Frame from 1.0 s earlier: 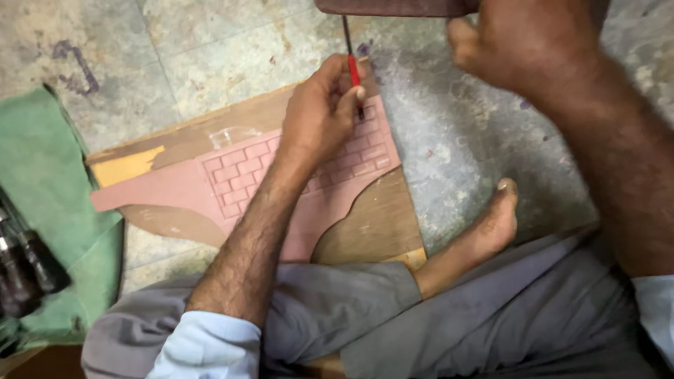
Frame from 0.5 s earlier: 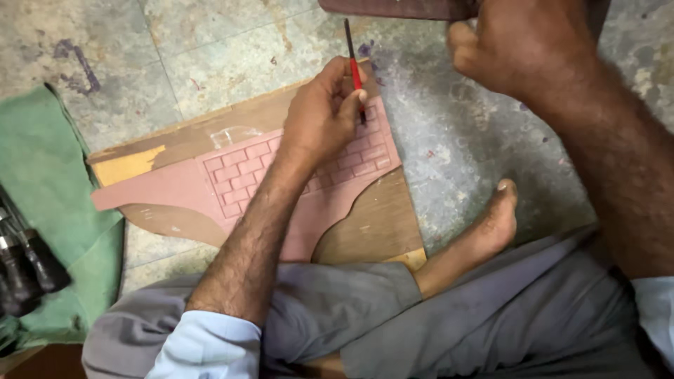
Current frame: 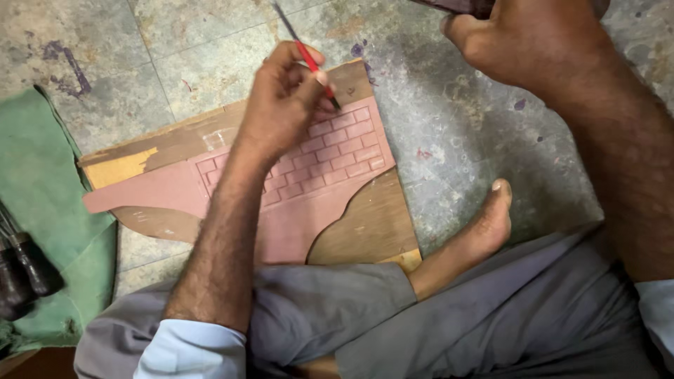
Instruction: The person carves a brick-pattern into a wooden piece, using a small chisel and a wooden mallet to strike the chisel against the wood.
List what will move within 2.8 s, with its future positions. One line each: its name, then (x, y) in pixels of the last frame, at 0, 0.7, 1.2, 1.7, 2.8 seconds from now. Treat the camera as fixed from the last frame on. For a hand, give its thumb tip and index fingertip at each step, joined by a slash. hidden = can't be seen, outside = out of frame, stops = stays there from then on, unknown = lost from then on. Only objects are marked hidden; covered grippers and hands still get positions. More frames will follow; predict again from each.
small red-handled chisel: (307, 58) (347, 70) (349, 71) (329, 63) (350, 125)
dark brown wooden mallet: (469, 5) (426, 9) (431, 10) (444, 8) (524, 49)
left hand: (323, 76)/(324, 61) (354, 92)/(356, 66) (355, 94)/(355, 72) (340, 83)/(342, 68) (352, 137)/(360, 112)
right hand: (461, 26)/(476, 22) (450, 24)/(465, 14) (447, 23)/(454, 13) (443, 33)/(465, 13) (533, 141)/(560, 26)

